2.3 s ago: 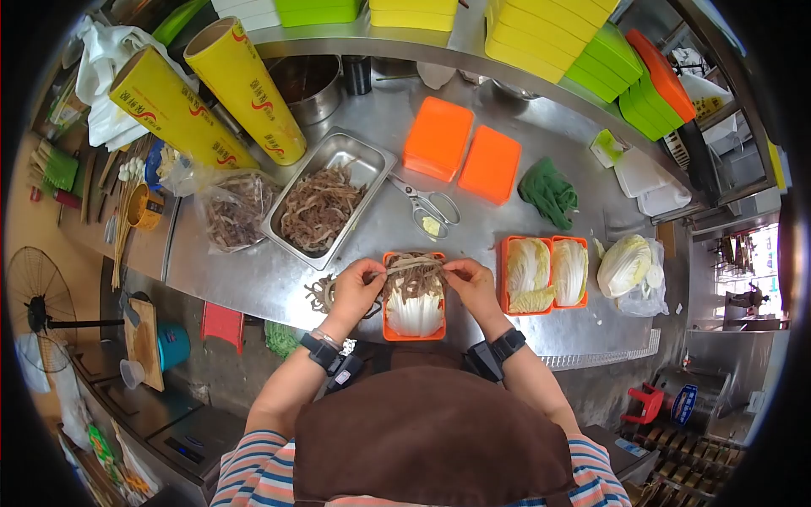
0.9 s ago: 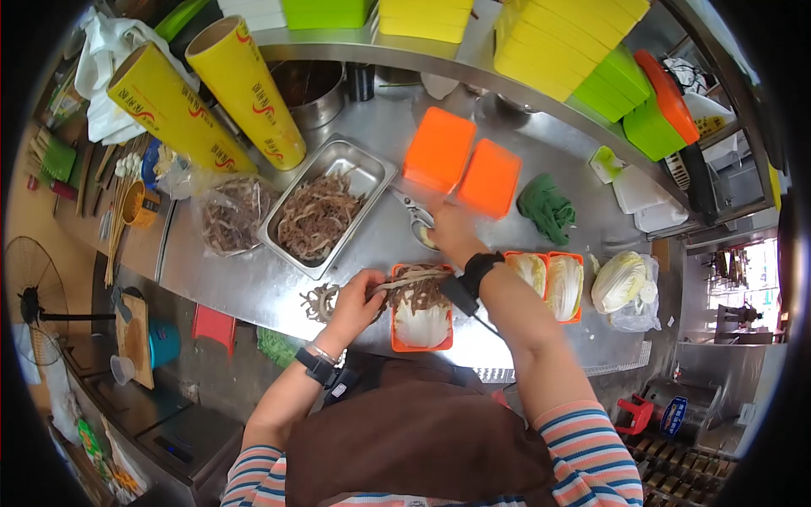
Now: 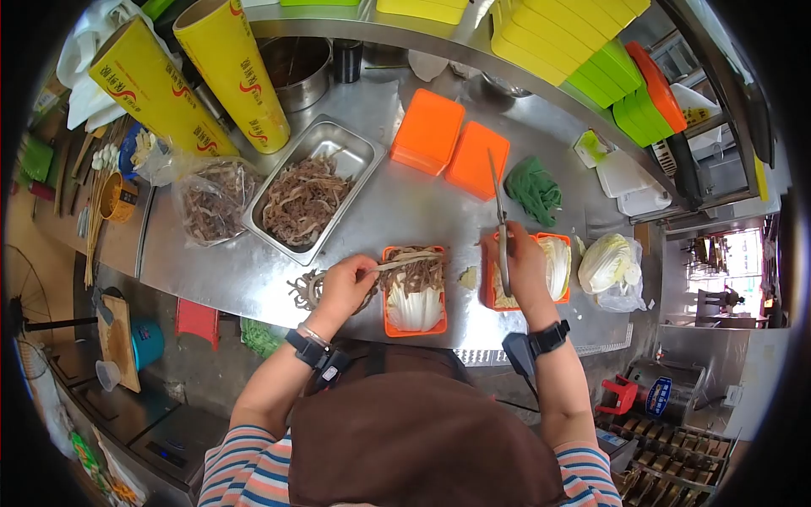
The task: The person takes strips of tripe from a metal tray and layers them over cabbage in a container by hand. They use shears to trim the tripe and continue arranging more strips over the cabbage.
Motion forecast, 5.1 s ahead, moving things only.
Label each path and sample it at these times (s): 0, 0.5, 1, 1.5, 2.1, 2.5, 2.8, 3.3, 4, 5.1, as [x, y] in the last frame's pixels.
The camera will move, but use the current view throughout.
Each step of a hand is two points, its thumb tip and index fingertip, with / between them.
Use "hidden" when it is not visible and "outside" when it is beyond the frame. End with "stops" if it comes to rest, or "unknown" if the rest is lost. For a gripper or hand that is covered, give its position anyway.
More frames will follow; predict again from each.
metal kitchen shears: [502, 238] [425, 324] [426, 318] [419, 306] [464, 238] [457, 233] stops
long tripe strip: [381, 266] [376, 269] [378, 269] [377, 272] [367, 285] [373, 292] [367, 298] [415, 310] [415, 266] [414, 268]
left hand: [375, 273]/[373, 268] [374, 275]/[371, 270] [375, 279]/[372, 273] [374, 282]/[377, 273] [365, 292]/[364, 284] [377, 297]/[371, 284] [361, 311]/[357, 297] [376, 314]/[381, 307] [386, 274]/[387, 263] [384, 282]/[383, 264]
right hand: [487, 241]/[503, 227] [422, 329]/[422, 343] [420, 329]/[427, 339] [412, 314]/[414, 321] [461, 255]/[474, 242] [387, 299]/[386, 281] [396, 300]/[396, 293] [454, 308]/[454, 302] [444, 274]/[446, 268] [446, 276]/[446, 270]

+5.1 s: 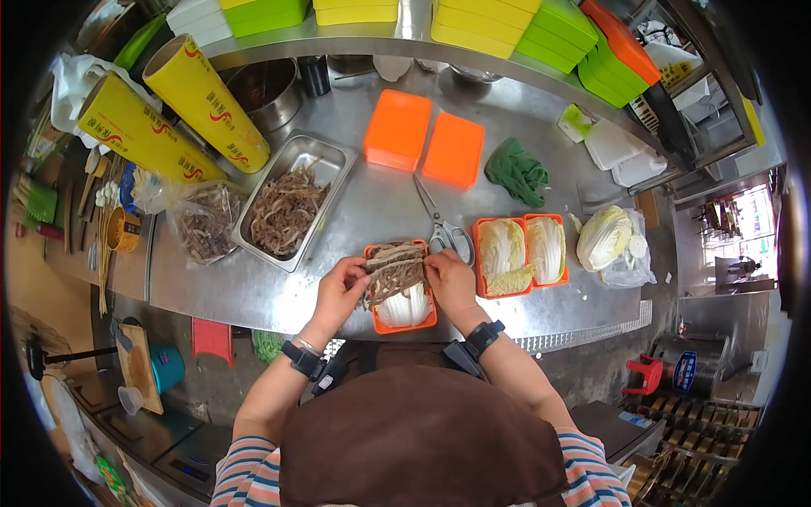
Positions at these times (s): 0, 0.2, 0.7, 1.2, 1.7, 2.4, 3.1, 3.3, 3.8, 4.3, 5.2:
metal kitchen shears: [438, 223] [438, 223] [438, 224] [470, 267] [414, 326] [407, 321] [433, 217] stops
long tripe strip: [395, 264] [395, 264] [388, 267] [381, 271] [380, 275] [368, 277] [375, 291] [397, 314] [405, 276] [402, 273] [397, 271]
left hand: [367, 280]/[364, 263] [367, 282]/[365, 264] [356, 275]/[359, 264] [356, 279]/[358, 268] [358, 284]/[358, 280] [356, 287]/[360, 282] [358, 277]/[374, 279] [386, 316]/[395, 308] [388, 286]/[386, 280] [380, 285]/[379, 275] [257, 210]/[259, 206]
right hand: [429, 268]/[428, 262] [428, 273]/[426, 267] [455, 250]/[455, 234] [461, 287]/[470, 261] [411, 336]/[410, 340] [401, 331]/[402, 336] [397, 285]/[394, 260] [402, 314]/[401, 306] [423, 278]/[425, 272] [417, 278]/[419, 269] [449, 280]/[449, 274]

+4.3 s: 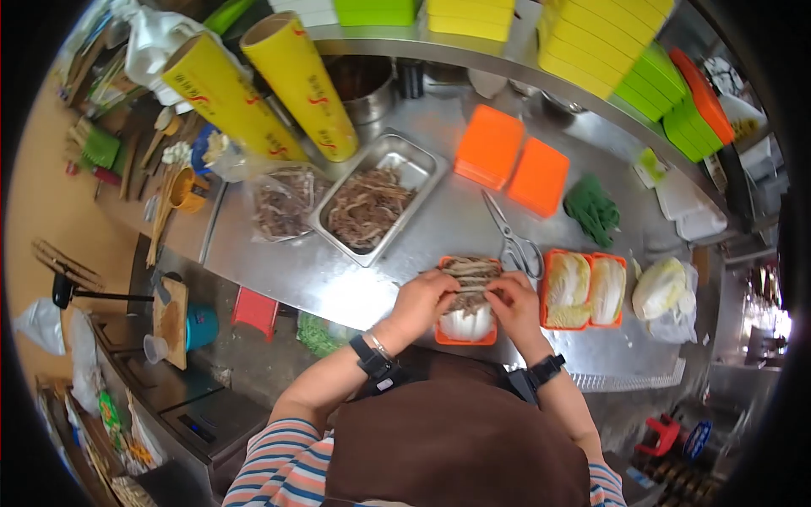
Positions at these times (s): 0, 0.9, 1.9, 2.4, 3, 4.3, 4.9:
short tripe strip: hidden [362, 205] [458, 292] [475, 304] [468, 302] [461, 291] [461, 291]
long tripe strip: hidden hidden hidden hidden hidden [362, 214] [411, 221]
left hand: [451, 296]/[453, 287] [345, 201]/[347, 197] [412, 288]/[426, 277] [444, 307]/[441, 300] [436, 303]/[436, 295] [359, 218]/[357, 213] [400, 221]/[394, 221]
right hand: [487, 297]/[492, 288] [520, 305]/[522, 299] [493, 311]/[495, 301] [508, 307]/[510, 303] [493, 306]/[496, 303] [516, 321]/[518, 316] [411, 242]/[416, 207]

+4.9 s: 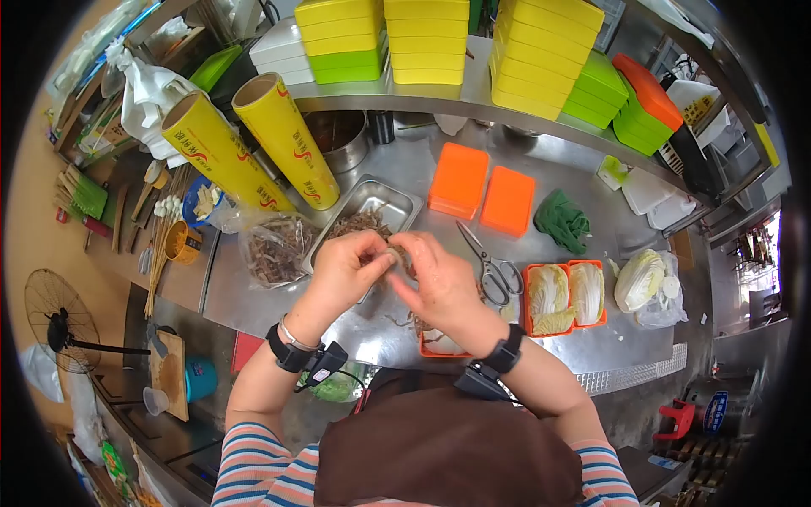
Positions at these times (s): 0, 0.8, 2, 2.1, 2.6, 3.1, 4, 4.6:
metal kitchen shears: [488, 265] [488, 265] [488, 265] [488, 265] [488, 265] [488, 265] [501, 258] [447, 373]
long tripe strip: [395, 253] [368, 223] [429, 343] [436, 352] [449, 324] [447, 324] [421, 321] [417, 321]
left hand: [386, 255]/[381, 255] [318, 231]/[318, 220] [413, 352]/[416, 346] [424, 360]/[425, 355] [425, 326]/[425, 320] [422, 325]/[423, 320] [406, 323]/[408, 314] [408, 328]/[406, 323]
right hand: [397, 271]/[398, 241] [445, 222]/[444, 207] [448, 343]/[442, 334] [453, 357]/[448, 346] [473, 330]/[476, 326] [474, 328]/[478, 323] [507, 281]/[516, 253] [442, 381]/[438, 388]

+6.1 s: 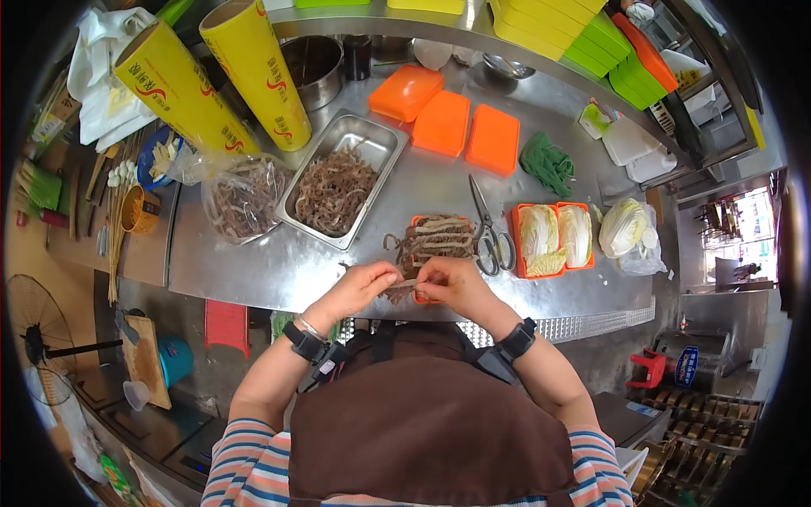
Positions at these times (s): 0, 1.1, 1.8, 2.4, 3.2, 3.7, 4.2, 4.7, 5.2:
metal kitchen shears: [488, 228] [488, 228] [488, 225] [502, 231] [458, 322] [456, 320] [497, 298] [493, 236] [493, 236]
long tripe strip: [404, 285] [442, 276] [421, 277] [414, 272] [411, 278] [409, 281] [396, 276] [444, 281] [439, 295]
left hand: [395, 283]/[398, 279] [421, 278]/[421, 267] [402, 282]/[401, 273] [407, 273]/[412, 272] [406, 282]/[407, 278] [407, 284]/[409, 279] [395, 265]/[397, 260] [439, 287]/[435, 274] [423, 301]/[429, 292]
right hand: [419, 291]/[421, 287] [472, 276]/[475, 270] [504, 265]/[505, 248] [505, 262]/[514, 236] [464, 333]/[455, 327] [460, 325]/[452, 321] [492, 306]/[500, 287] [445, 285]/[448, 274] [457, 301]/[460, 296]

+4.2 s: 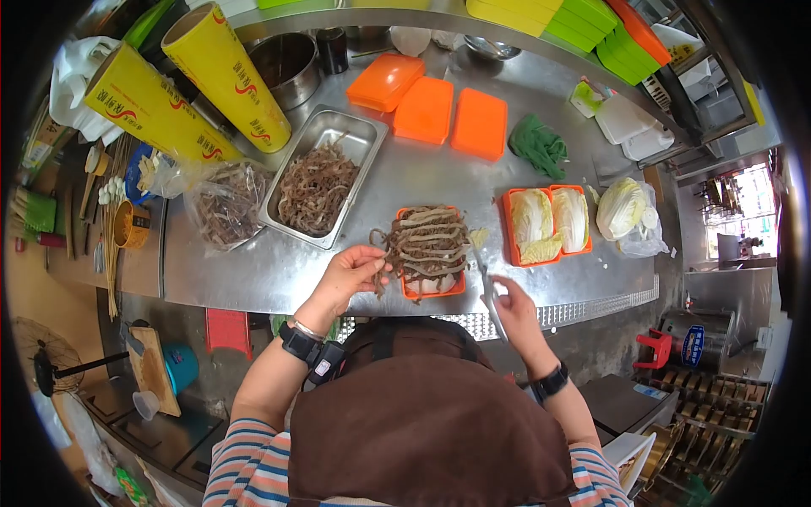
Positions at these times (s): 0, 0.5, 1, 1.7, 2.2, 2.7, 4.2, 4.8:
metal kitchen shears: [489, 290] [481, 226] stops
long tripe strip: [381, 273] [429, 277] [427, 291] [433, 275] [430, 277] [430, 277] hidden hidden
ragged tripe strip: hidden hidden hidden hidden hidden [321, 167] [158, 116] [213, 283]
left hand: [380, 262]/[383, 256] [425, 283]/[420, 269] [410, 298]/[416, 288] [410, 273]/[413, 268] [377, 241]/[375, 234] [315, 173]/[313, 172] [58, 101]/[72, 81] [175, 257]/[208, 234]
right hand: [483, 299]/[492, 278] [429, 282]/[432, 270] [445, 296]/[449, 290] [456, 275]/[458, 271] [454, 278]/[458, 273] [464, 282]/[470, 272] [249, 183]/[240, 175] [200, 271]/[193, 265]

